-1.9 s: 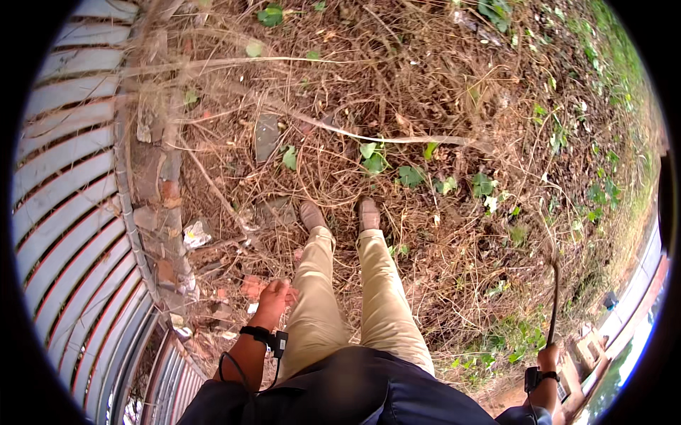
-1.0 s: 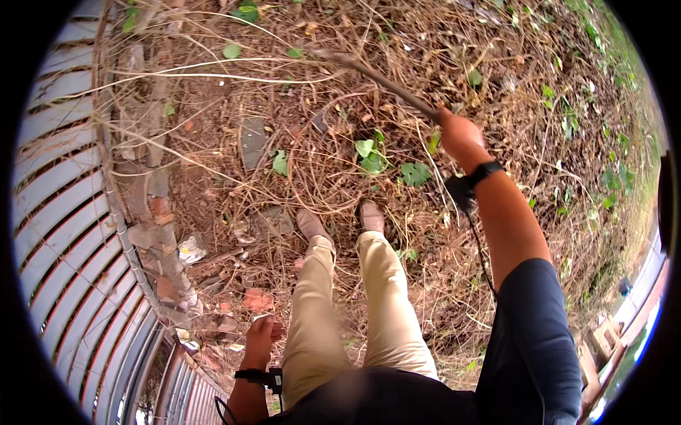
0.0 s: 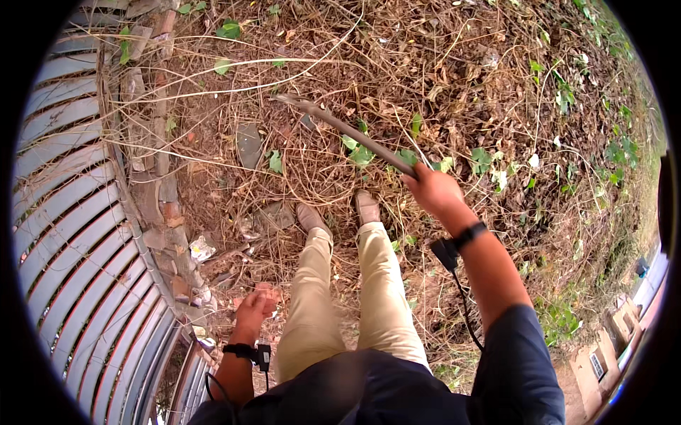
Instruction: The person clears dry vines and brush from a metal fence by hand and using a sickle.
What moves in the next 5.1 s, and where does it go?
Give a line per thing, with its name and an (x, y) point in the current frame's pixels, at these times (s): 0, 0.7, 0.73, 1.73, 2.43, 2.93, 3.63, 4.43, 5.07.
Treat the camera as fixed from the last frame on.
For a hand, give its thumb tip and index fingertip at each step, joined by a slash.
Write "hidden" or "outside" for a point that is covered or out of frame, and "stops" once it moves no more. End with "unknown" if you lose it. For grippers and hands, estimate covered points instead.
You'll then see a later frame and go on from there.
long-handled sickle: (349, 131) (612, 302) (618, 298) (554, 260) (353, 220) (177, 287) (183, 362) (182, 367) (200, 372)
tangle of dry vines with green leaves: (346, 161) (475, 210) (478, 212) (488, 235) hidden hidden hidden hidden hidden
left hand: (262, 295)/(266, 295) (272, 290)/(276, 289) (273, 290)/(277, 288) (266, 296)/(271, 293) (275, 286)/(285, 282) (180, 300)/(196, 288) (188, 345)/(188, 346) (210, 364)/(214, 361) (224, 370)/(231, 363)
right hand: (408, 180)/(417, 177) (585, 332)/(581, 338) (586, 329)/(583, 334) (545, 305)/(548, 305) (451, 280)/(461, 272) (240, 320)/(245, 291) unknown

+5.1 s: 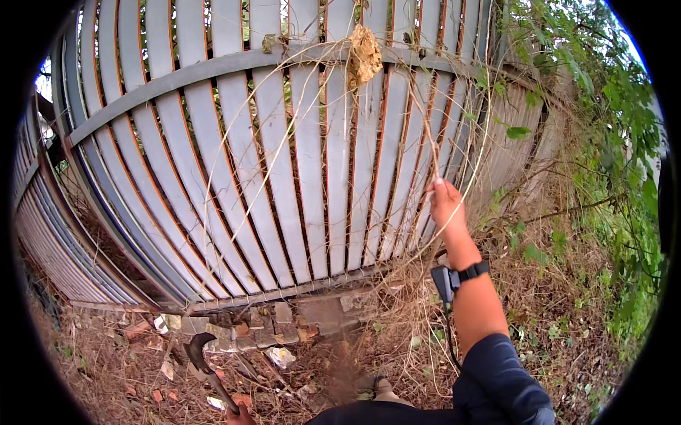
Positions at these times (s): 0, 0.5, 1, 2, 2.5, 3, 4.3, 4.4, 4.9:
long-handled sickle: (210, 374) (246, 349) (296, 344) (232, 355) (256, 358) (240, 383) (240, 363) (249, 356) (271, 316)
long dry vine stem: (433, 154) (580, 301) hidden hidden hidden hidden hidden hidden hidden
bunch of long dry vines: (378, 80) (378, 80) (378, 80) (455, 94) (446, 97) (332, 61) (433, 174) (433, 189) (474, 199)
left hand: (240, 407)/(237, 408) (262, 398)/(254, 385) (295, 385)/(285, 373) (255, 403)/(252, 398) (265, 402)/(253, 401) (271, 413)/(266, 420) (253, 405)/(250, 401) (256, 404)/(253, 396) (281, 357)/(280, 365)
right hand: (438, 182)/(429, 192) (603, 352)/(594, 351) unknown

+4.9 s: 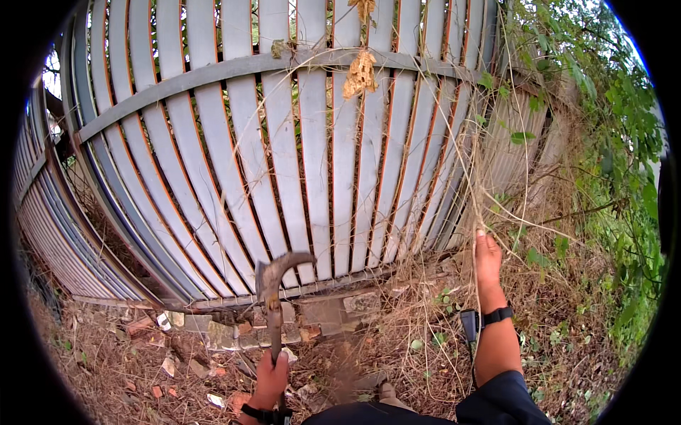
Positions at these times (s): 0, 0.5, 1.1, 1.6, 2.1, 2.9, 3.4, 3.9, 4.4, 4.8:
long-handled sickle: (275, 313) (315, 88) (321, 76) (244, 97) (139, 168) (205, 145) (341, 62) (347, 85) (339, 196) (302, 283)
bunch of long dry vines: (476, 202) (489, 203) (429, 203) (347, 118) (301, 82) (412, 119) (425, 135) (462, 117) (488, 113) (492, 240)
left hand: (283, 354)/(283, 362) (321, 129)/(325, 150) (329, 101)/(332, 120) (258, 148)/(262, 170) (173, 231)/(194, 248) (229, 205)/(240, 228) (346, 97)/(343, 116) (356, 117)/(360, 136) (346, 229)/(341, 240) (314, 315)/(306, 323)
right hand: (480, 232)/(475, 248) (494, 229)/(494, 247) (438, 221)/(439, 236) (327, 115)/(340, 108) (287, 55)/(271, 63) (421, 124)/(414, 132) (433, 140)/(435, 149) (464, 113)/(465, 129) (493, 114)/(495, 129) (488, 264)/(489, 266)

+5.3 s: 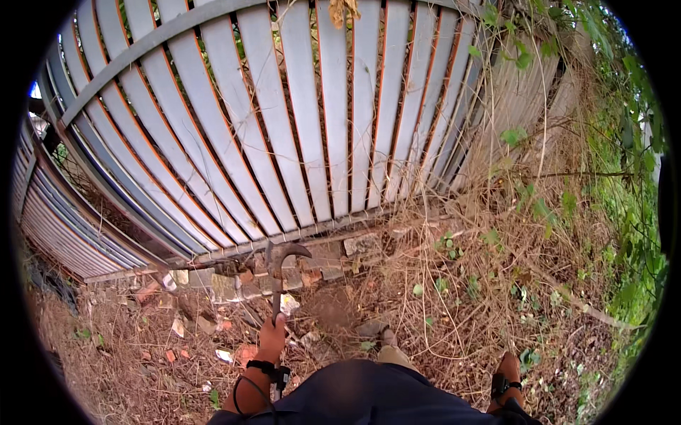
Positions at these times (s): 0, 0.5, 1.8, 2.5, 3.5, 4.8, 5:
long-handled sickle: (277, 285) (266, 300) (269, 329) (365, 133) (325, 262) (363, 184) (343, 217)
tangle of thin dry vines: (426, 186) (426, 186) (408, 154) (422, 176) (411, 150) (478, 301) (477, 305)
left hand: (281, 315)/(278, 323) (271, 330)/(271, 338) (287, 358)/(293, 369) (362, 166)/(352, 176) (335, 291)/(331, 302) (364, 209)/(356, 220) (349, 248)/(344, 256)
right hand: (505, 349)/(504, 355) (424, 303)/(424, 309) (391, 137)/(388, 145) (402, 156)/(404, 166) (397, 149)/(404, 145) (474, 291)/(477, 295) (472, 289)/(478, 294)

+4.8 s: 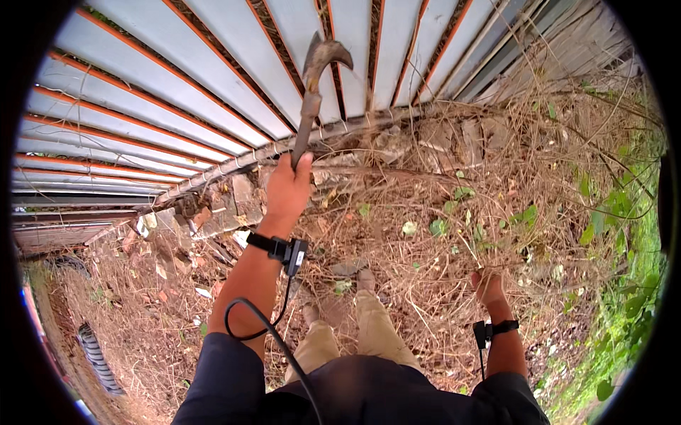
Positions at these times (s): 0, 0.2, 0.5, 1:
long-handled sickle: (310, 106) (282, 161) (308, 230) (357, 196)
tangle of thin dry vines: (479, 253) (475, 262) (470, 265) (470, 272)
left hand: (307, 158)/(299, 170) (287, 217)/(283, 224) (308, 267)/(299, 273) (343, 259)/(333, 261)
right hand: (473, 271)/(476, 276) (469, 279)/(475, 284) (458, 283)/(467, 289) (460, 289)/(467, 297)

